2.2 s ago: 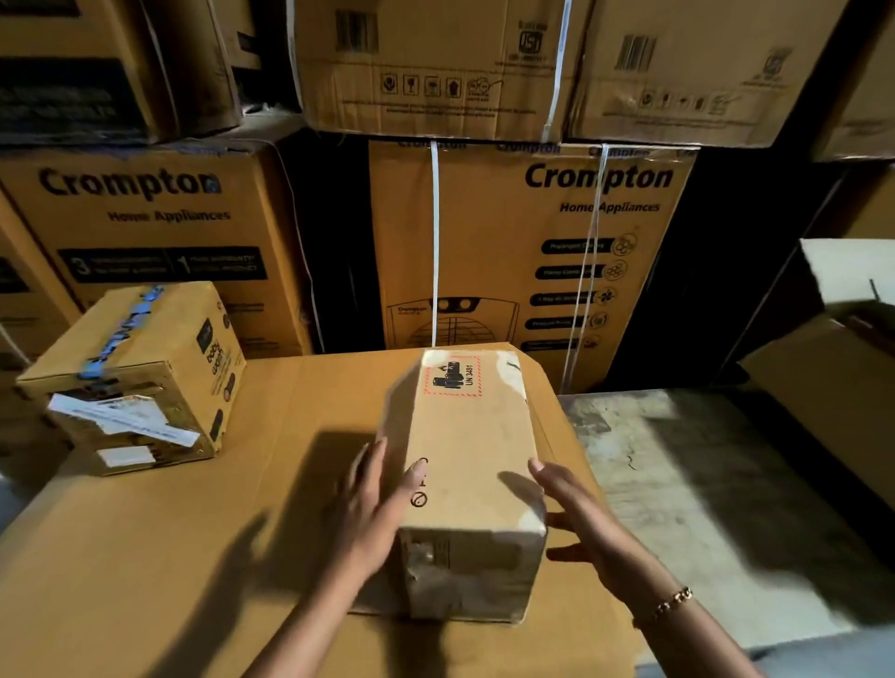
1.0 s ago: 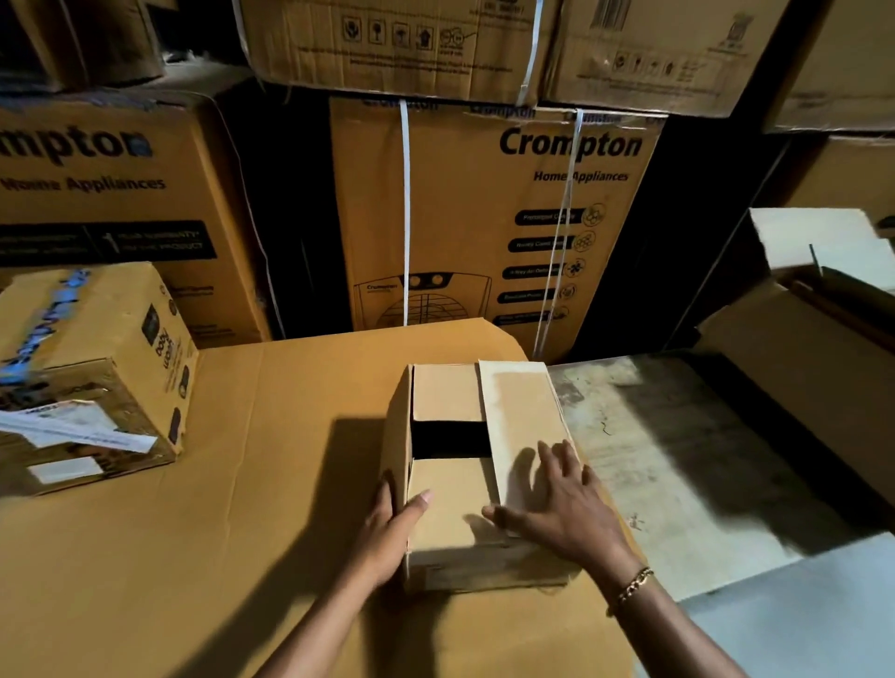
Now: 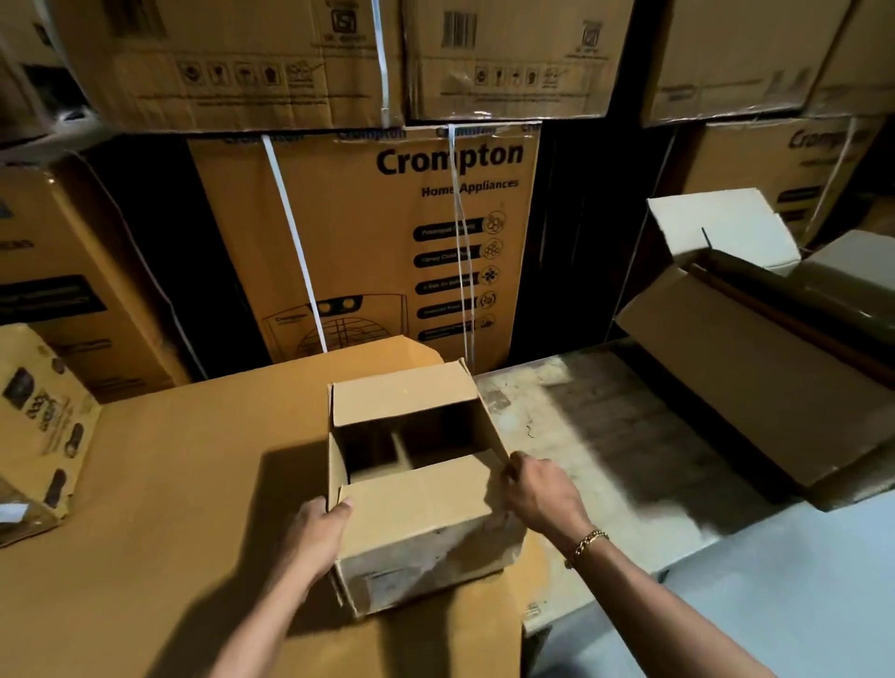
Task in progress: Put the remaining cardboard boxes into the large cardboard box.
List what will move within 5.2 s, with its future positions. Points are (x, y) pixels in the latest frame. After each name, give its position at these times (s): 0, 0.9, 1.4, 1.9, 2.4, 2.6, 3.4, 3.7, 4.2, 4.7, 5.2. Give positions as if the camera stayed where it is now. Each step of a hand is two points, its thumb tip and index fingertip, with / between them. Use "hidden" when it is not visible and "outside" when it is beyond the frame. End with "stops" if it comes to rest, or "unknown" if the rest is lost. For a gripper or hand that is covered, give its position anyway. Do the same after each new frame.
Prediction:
plain light-brown cardboard box: (420, 482) outside outside outside outside outside outside outside outside outside outside
left hand: (348, 494)/(337, 513) outside/(841, 223) outside outside outside/(881, 257) outside/(877, 297) (867, 280)/(850, 290) (888, 231)/(877, 240) (874, 265)/(856, 271) (860, 312)/(844, 313) (866, 332)/(847, 333)
right hand: (505, 471)/(511, 476) outside outside outside outside outside outside outside outside outside outside

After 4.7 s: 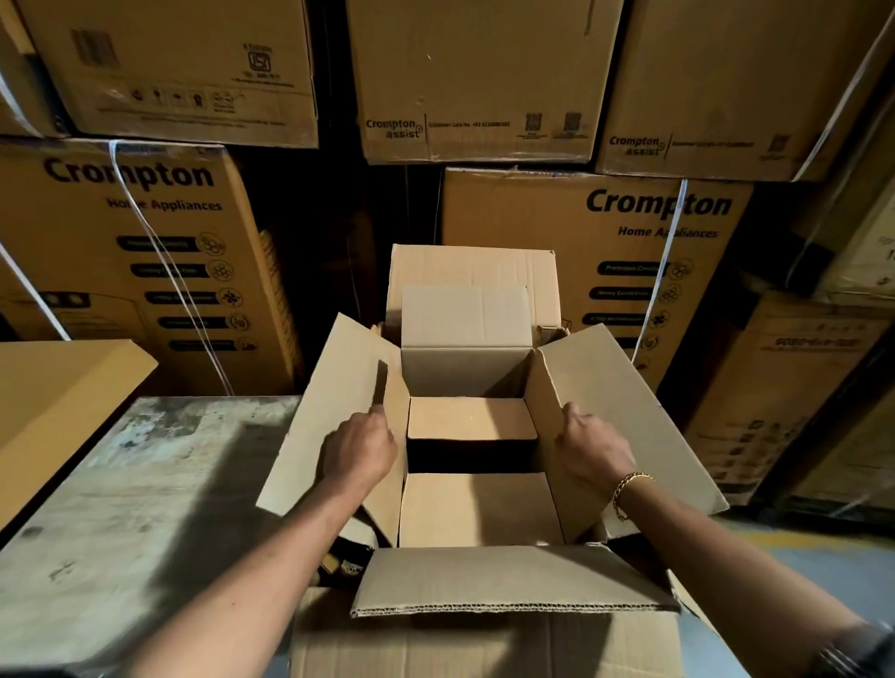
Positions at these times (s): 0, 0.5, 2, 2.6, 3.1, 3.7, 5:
plain light-brown cardboard box: (475, 472) (480, 480) (475, 475) (465, 438) (468, 433) (479, 437) (489, 429)
left hand: (385, 425)/(379, 421) (400, 454)/(386, 449) (447, 520)/(430, 506) (458, 499)/(426, 470) (458, 499)/(432, 477) (458, 498)/(431, 504) (469, 478)/(481, 484)
right hand: (567, 428)/(567, 423) (563, 441)/(563, 427) (493, 450)/(483, 419) (496, 348)/(494, 337) (494, 366)/(499, 326) (501, 380)/(502, 356) (500, 379)/(507, 371)

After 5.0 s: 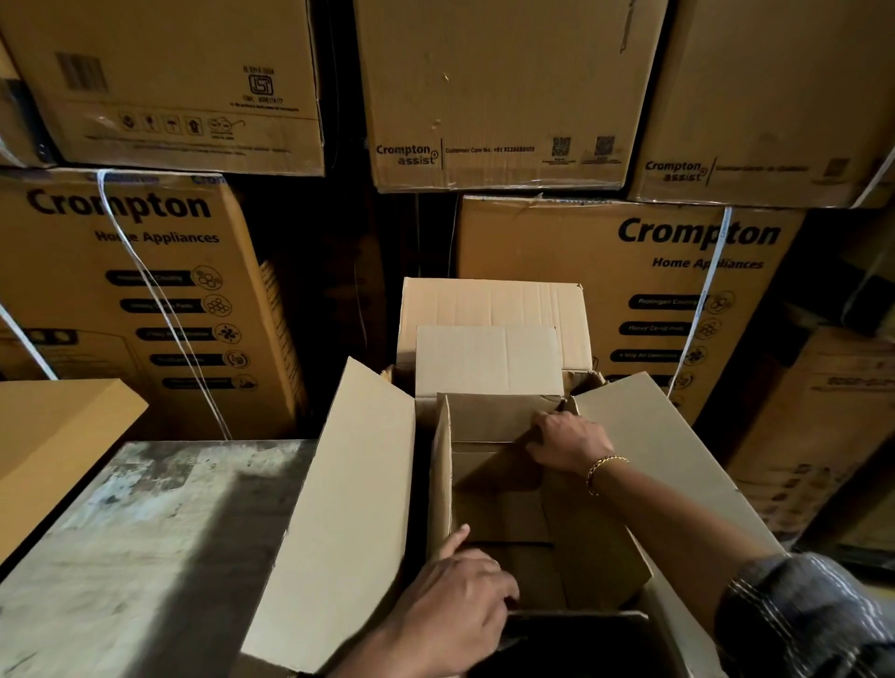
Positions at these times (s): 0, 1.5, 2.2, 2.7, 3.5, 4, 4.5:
plain light-brown cardboard box: (524, 513) (488, 507) stops
left hand: (506, 590)/(518, 592) outside outside outside outside outside outside
right hand: (532, 442)/(538, 430) (38, 437)/(77, 329) outside outside outside outside outside

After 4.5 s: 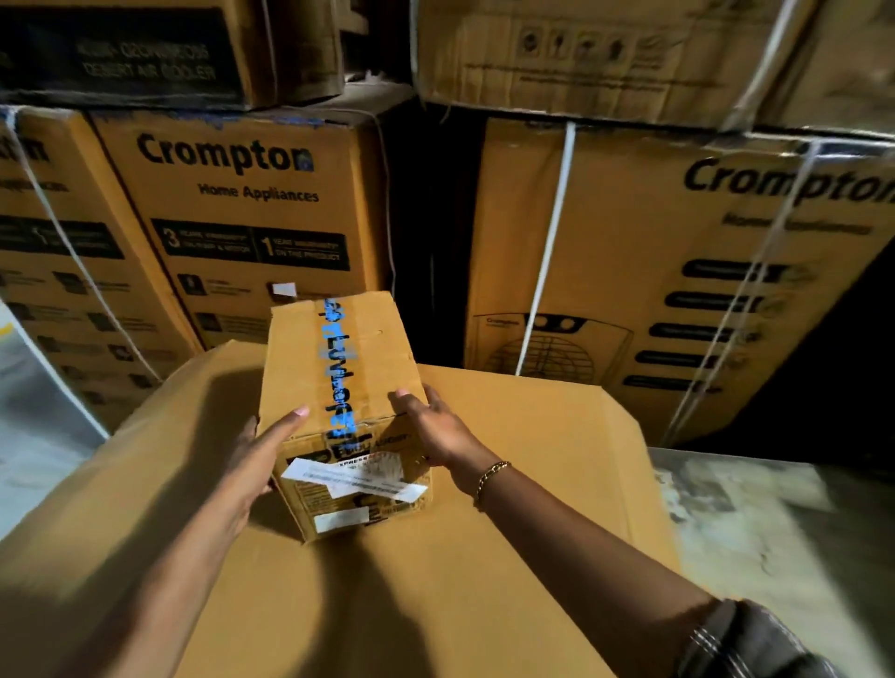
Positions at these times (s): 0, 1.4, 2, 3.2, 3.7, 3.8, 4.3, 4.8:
yellow-brown baby wash box with blue tape: (344, 412) (558, 519) (615, 535) (873, 650) (874, 646) (859, 641) (872, 604) outside
left hand: (308, 404)/(263, 405) (547, 545)/(455, 513) (624, 587)/(514, 525) outside outside/(874, 588) outside/(780, 593) outside outside
right hand: (397, 386)/(418, 380) (670, 557)/(672, 522) (751, 602)/(727, 595) outside outside outside outside outside

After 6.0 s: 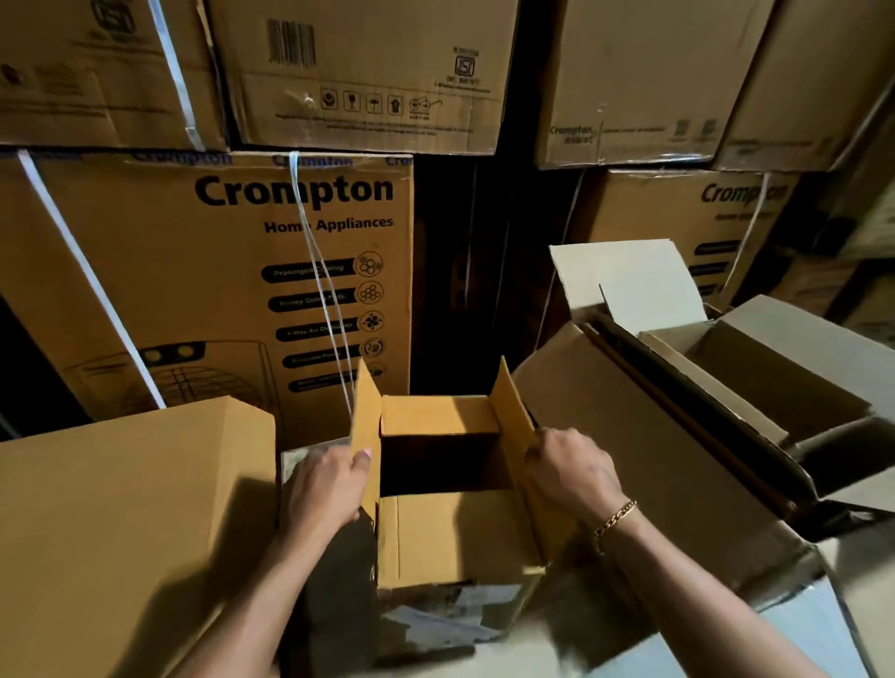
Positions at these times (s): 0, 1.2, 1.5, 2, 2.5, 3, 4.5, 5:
yellow-brown baby wash box with blue tape: (450, 514) outside outside outside outside (873, 351) (782, 379) (822, 377)
left hand: (367, 445)/(362, 476) (887, 144)/(869, 186) (844, 188)/(810, 217) (834, 200)/(804, 220) (873, 229)/(845, 250) (817, 266)/(796, 283) (734, 379)/(718, 351) (862, 397)/(749, 399)
right hand: (536, 452)/(540, 466) outside outside outside outside outside (812, 369)/(787, 359) (877, 393)/(864, 401)

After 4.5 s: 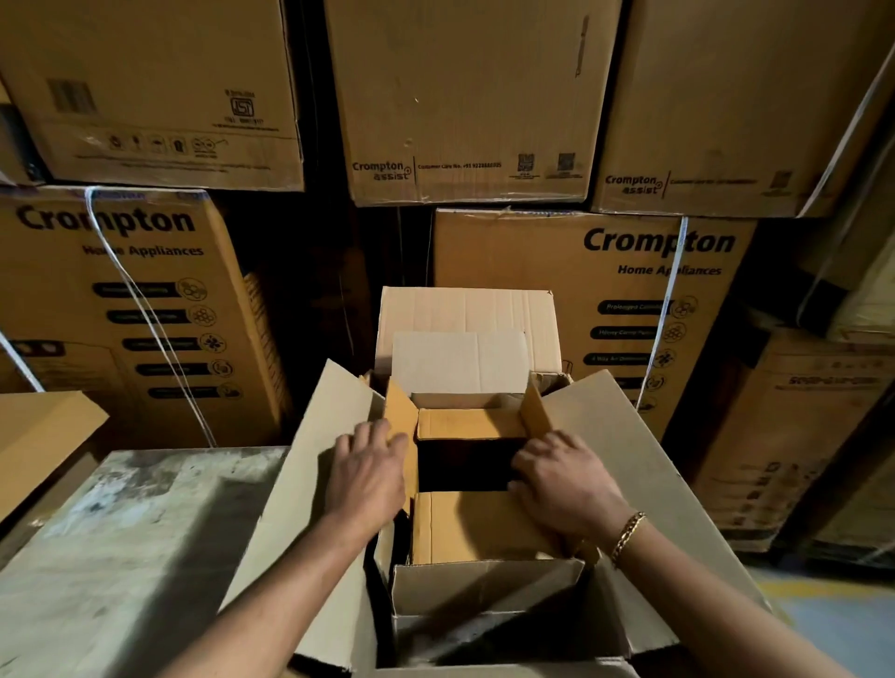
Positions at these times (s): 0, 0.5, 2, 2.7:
left hand: (403, 472)/(402, 432) (461, 537)/(429, 503) (455, 527)/(442, 494) (414, 478)/(411, 446)
right hand: (509, 482)/(510, 462) (506, 536)/(531, 545) (494, 374)/(499, 366) (525, 418)/(526, 399)

